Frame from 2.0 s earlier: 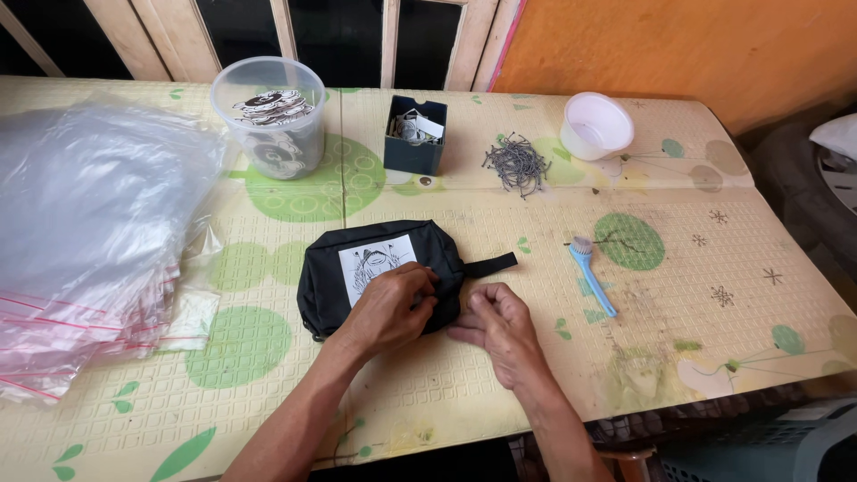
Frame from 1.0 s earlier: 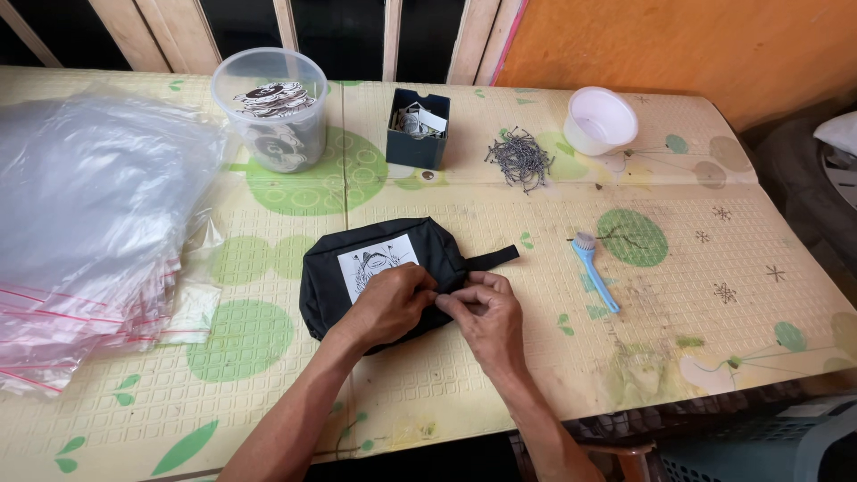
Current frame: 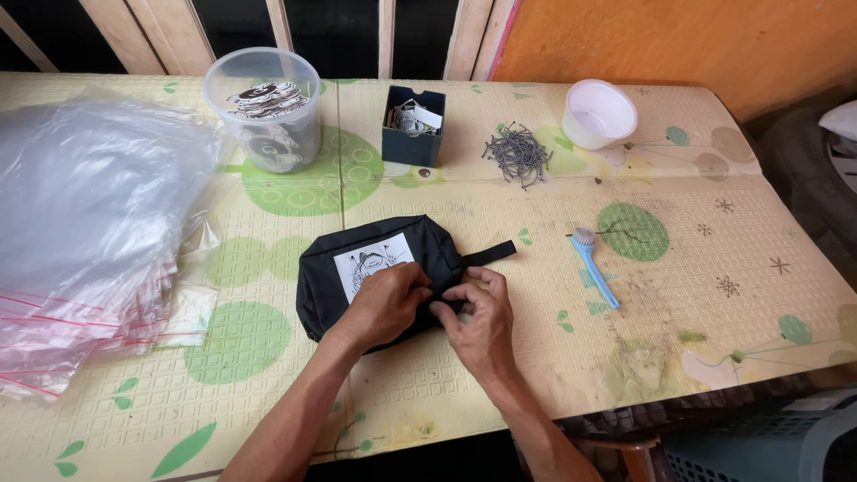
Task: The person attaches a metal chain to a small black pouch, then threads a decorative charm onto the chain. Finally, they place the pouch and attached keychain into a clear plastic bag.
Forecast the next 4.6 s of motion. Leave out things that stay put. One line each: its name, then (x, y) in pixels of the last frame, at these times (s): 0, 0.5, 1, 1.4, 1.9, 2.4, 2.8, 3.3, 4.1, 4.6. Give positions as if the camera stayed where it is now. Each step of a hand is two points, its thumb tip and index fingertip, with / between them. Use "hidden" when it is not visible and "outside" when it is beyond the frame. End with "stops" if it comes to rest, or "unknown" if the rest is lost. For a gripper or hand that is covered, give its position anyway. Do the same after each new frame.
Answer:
black pouch with white printed patch: (378, 274) (377, 275) (378, 274) (378, 275) (397, 270) (401, 276) (396, 276) (406, 277) stops
left hand: (426, 289)/(425, 291) (427, 300)/(426, 288) (426, 309)/(430, 309) (425, 312)/(429, 311) (423, 320)/(429, 322) (356, 279)/(352, 261) (411, 284)/(398, 250) (414, 288)/(397, 248) (410, 292)/(395, 243) (410, 286)/(395, 239)
right hand: (438, 305)/(448, 297) (443, 306)/(448, 301) (448, 303)/(453, 302) (463, 290)/(469, 289) (471, 312)/(481, 316) (426, 276)/(425, 238) (419, 277)/(422, 242) (415, 281)/(424, 241) (545, 164)/(542, 165) (533, 138)/(543, 156)

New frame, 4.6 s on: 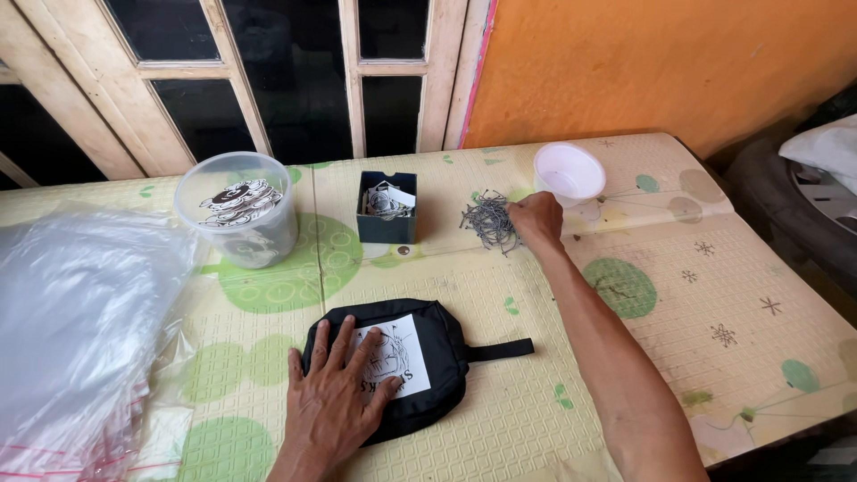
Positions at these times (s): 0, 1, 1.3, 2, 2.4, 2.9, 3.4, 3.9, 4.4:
short metal ball chain: hidden (500, 159) (500, 175) (391, 325) (395, 327) (400, 328) (405, 323) (399, 326) (389, 321)
left hand: (395, 380)/(376, 330) (391, 382)/(368, 340) (388, 377)/(369, 340) (391, 325)/(395, 314) (398, 327)/(396, 310) (402, 327)/(397, 301) (392, 325)/(388, 298) (389, 317)/(384, 300) (387, 318)/(381, 305)
right hand: (506, 205)/(518, 224) (503, 175)/(508, 172) (496, 182)/(499, 180) (385, 318)/(389, 317) (394, 307)/(397, 309) (397, 307)/(397, 304) (393, 327)/(406, 310) (398, 310)/(397, 312) (392, 319)/(386, 320)

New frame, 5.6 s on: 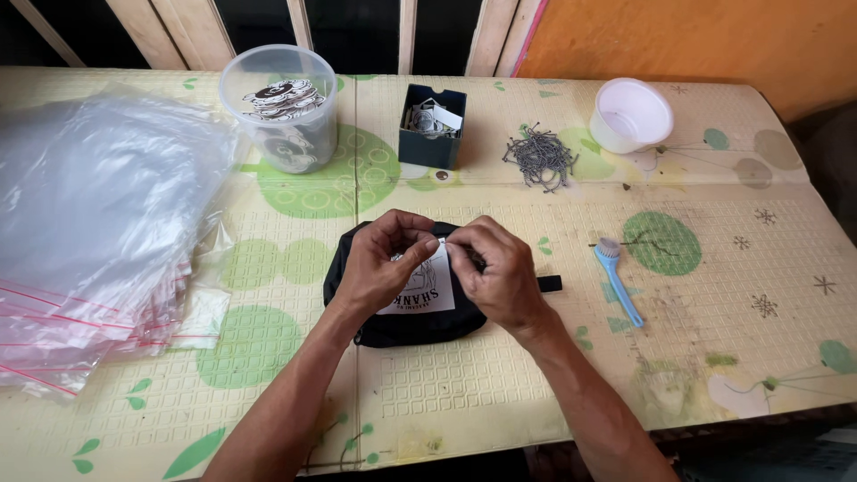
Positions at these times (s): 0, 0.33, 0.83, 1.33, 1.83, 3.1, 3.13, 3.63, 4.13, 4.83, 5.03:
short metal ball chain: (442, 241) (531, 284) (513, 305) (509, 310) (479, 311) (473, 312) (473, 312) (476, 309) (471, 308) stops
left hand: (437, 244)/(431, 227) (459, 289)/(465, 277) (454, 286)/(455, 282) (469, 299)/(470, 287) (462, 308)/(473, 305) (470, 309)/(469, 308) (471, 308)/(469, 308) (472, 305)/(466, 307) (467, 301)/(461, 300) (462, 293)/(465, 284) (469, 301)/(469, 286)
right hand: (451, 240)/(448, 244) (535, 288)/(532, 290) (519, 310)/(515, 311) (513, 314)/(510, 316) (482, 311)/(482, 313) (477, 315)/(478, 312) (478, 314)/(478, 312) (477, 314)/(481, 308) (472, 314)/(471, 307) (476, 304)/(473, 310) (474, 303)/(471, 307)

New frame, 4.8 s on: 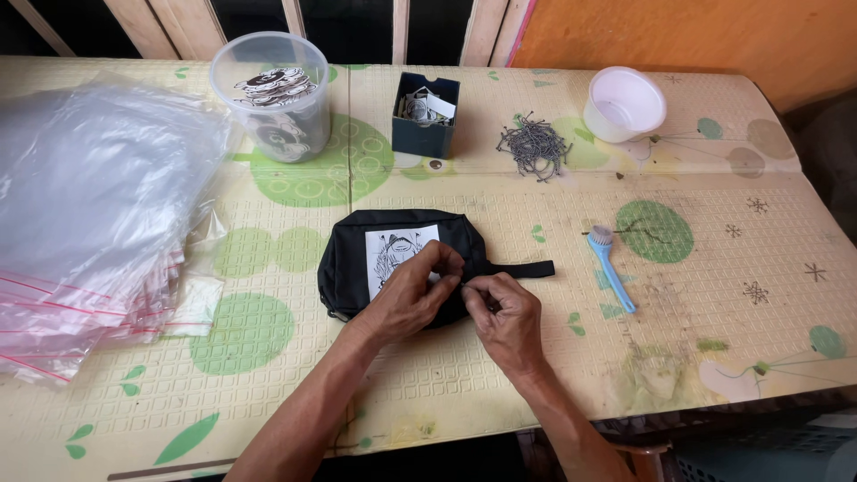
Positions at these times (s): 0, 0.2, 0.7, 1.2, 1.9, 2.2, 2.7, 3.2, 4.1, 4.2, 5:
short metal ball chain: (463, 284) (464, 287) (464, 285) (465, 288) (462, 286) (463, 285) (464, 286) (466, 285) (479, 279) stops
black and white decorative charm: hidden hidden hidden hidden hidden hidden (237, 35) (428, 233) (472, 273) stops
left hand: (455, 277)/(458, 269) (462, 286)/(461, 270) (455, 280)/(458, 269) (431, 238)/(432, 231) (272, 93)/(272, 82) (261, 80)/(261, 73) (219, 28)/(220, 26) (407, 242)/(425, 224) (455, 288)/(461, 283) stops
right hand: (469, 289)/(465, 294) (466, 287)/(463, 292) (468, 291)/(466, 295) (469, 293)/(465, 299) (468, 288)/(467, 292) (468, 288)/(466, 292) (468, 289)/(466, 296) (470, 291)/(469, 297) (484, 283)/(481, 283) (485, 278)/(481, 280) (484, 273)/(480, 274)

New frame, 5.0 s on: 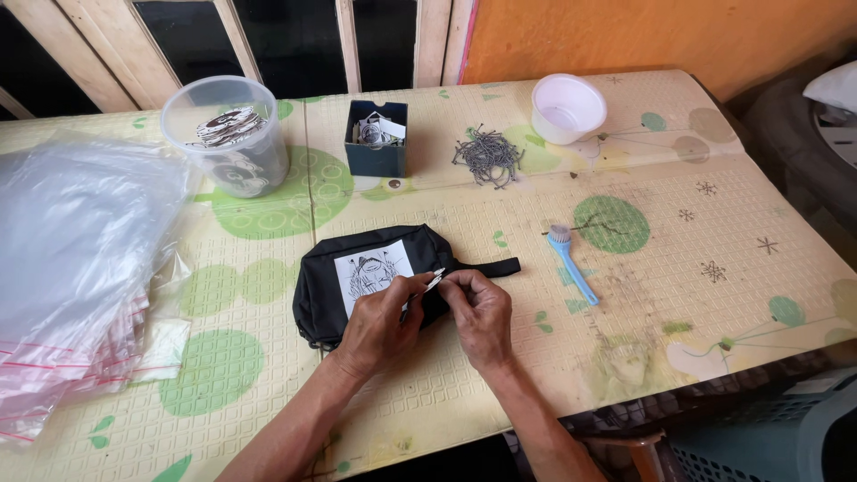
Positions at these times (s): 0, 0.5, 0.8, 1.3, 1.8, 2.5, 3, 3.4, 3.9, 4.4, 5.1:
black pouch with white printed patch: (374, 283) (374, 283) (374, 283) (374, 283) (374, 283) (374, 283) (374, 283) (374, 283) (374, 283) (358, 281) (353, 285)
short metal ball chain: (441, 283) (438, 282) (437, 284) hidden hidden hidden hidden hidden (442, 306) (412, 307) (417, 314)
black and white decorative charm: (433, 281) (431, 285) (430, 287) (432, 293) (435, 289) (419, 280) (430, 296) (429, 301) (429, 304) (399, 306) (401, 310)
left hand: (418, 300)/(424, 290) (425, 314)/(424, 308) (427, 290)/(427, 276) (430, 293)/(432, 284) (442, 302)/(437, 302) (425, 291)/(421, 305) (435, 323)/(440, 291) (439, 327)/(440, 307) (440, 333)/(428, 297) (412, 331)/(417, 295) (419, 339)/(414, 309)
right hand: (443, 280)/(440, 282) (444, 285)/(440, 285) (439, 287)/(436, 286) (435, 295)/(432, 291) (448, 295)/(443, 293) (442, 302)/(441, 305) (441, 301)/(439, 302) (446, 304)/(442, 305) (448, 310)/(444, 307) (421, 303)/(415, 311) (422, 317)/(420, 315)

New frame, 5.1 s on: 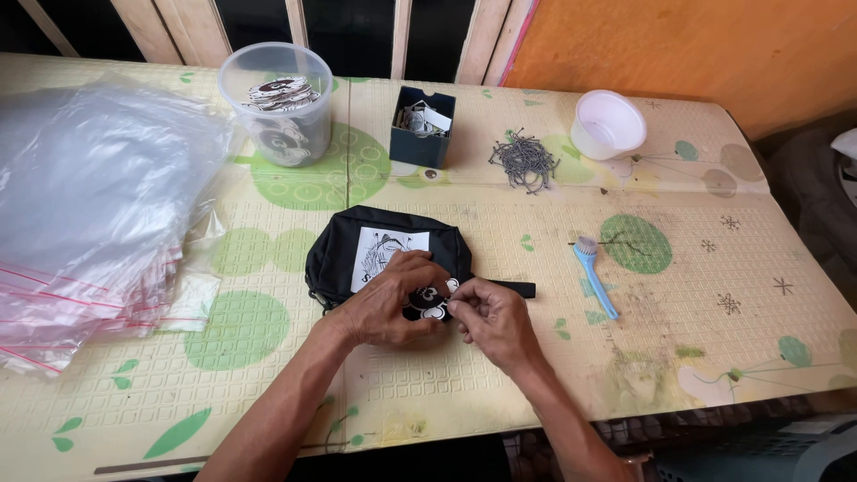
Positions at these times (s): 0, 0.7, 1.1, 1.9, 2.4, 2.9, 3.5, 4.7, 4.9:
left hand: (449, 328)/(446, 298) (449, 330)/(441, 305) (451, 327)/(442, 306) (450, 315)/(445, 312) (446, 305)/(445, 303) (449, 302)/(452, 287) (446, 309)/(446, 280) (438, 309)/(441, 288) (440, 311)/(441, 290)
right hand: (451, 307)/(449, 305) (451, 313)/(449, 318) (457, 312)/(453, 310) (471, 318)/(464, 307) (464, 320)/(461, 304) (463, 318)/(463, 295) (456, 312)/(458, 297) (456, 312)/(470, 295) (454, 312)/(465, 297)

